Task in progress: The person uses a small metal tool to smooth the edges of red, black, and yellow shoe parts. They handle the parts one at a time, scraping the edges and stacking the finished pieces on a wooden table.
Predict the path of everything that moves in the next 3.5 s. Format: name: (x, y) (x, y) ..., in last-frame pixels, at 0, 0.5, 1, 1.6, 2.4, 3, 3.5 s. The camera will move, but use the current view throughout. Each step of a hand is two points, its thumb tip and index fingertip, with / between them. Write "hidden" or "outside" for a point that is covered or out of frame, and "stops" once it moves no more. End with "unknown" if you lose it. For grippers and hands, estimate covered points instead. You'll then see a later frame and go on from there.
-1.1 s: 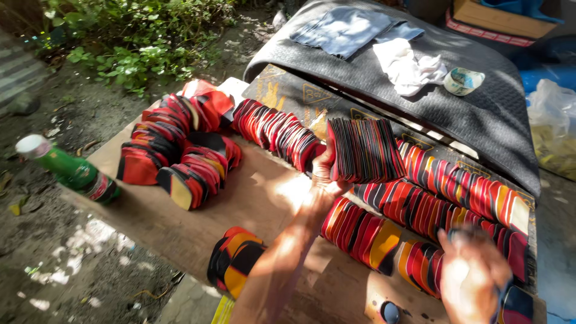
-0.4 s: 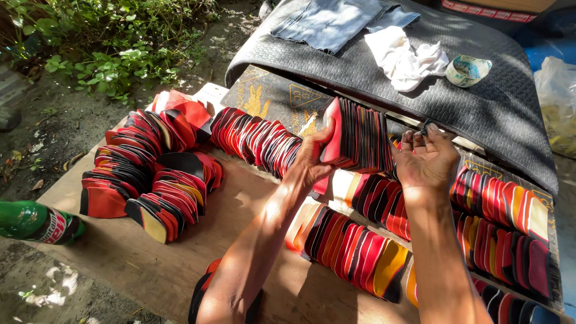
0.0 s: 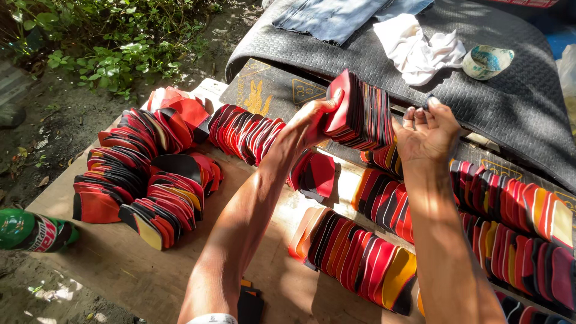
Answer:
stack of red and black shoe parts: (358, 112) (355, 113) (349, 124) (342, 116) (330, 117) (325, 119) (325, 119)
small metal tool: (432, 101) (407, 105) (395, 111) (391, 116) (396, 119) (415, 127) (422, 130)
left hand: (337, 96)/(346, 102) (336, 94)/(346, 98) (326, 100)/(317, 97) (359, 140)/(321, 98) (353, 138)/(361, 112) (360, 156)/(364, 126) (355, 155)/(354, 125)
right hand: (435, 103)/(436, 110) (409, 105)/(412, 107) (398, 110)/(399, 113) (394, 114)/(397, 118) (401, 118)/(404, 122) (419, 129)/(420, 131) (426, 130)/(428, 132)

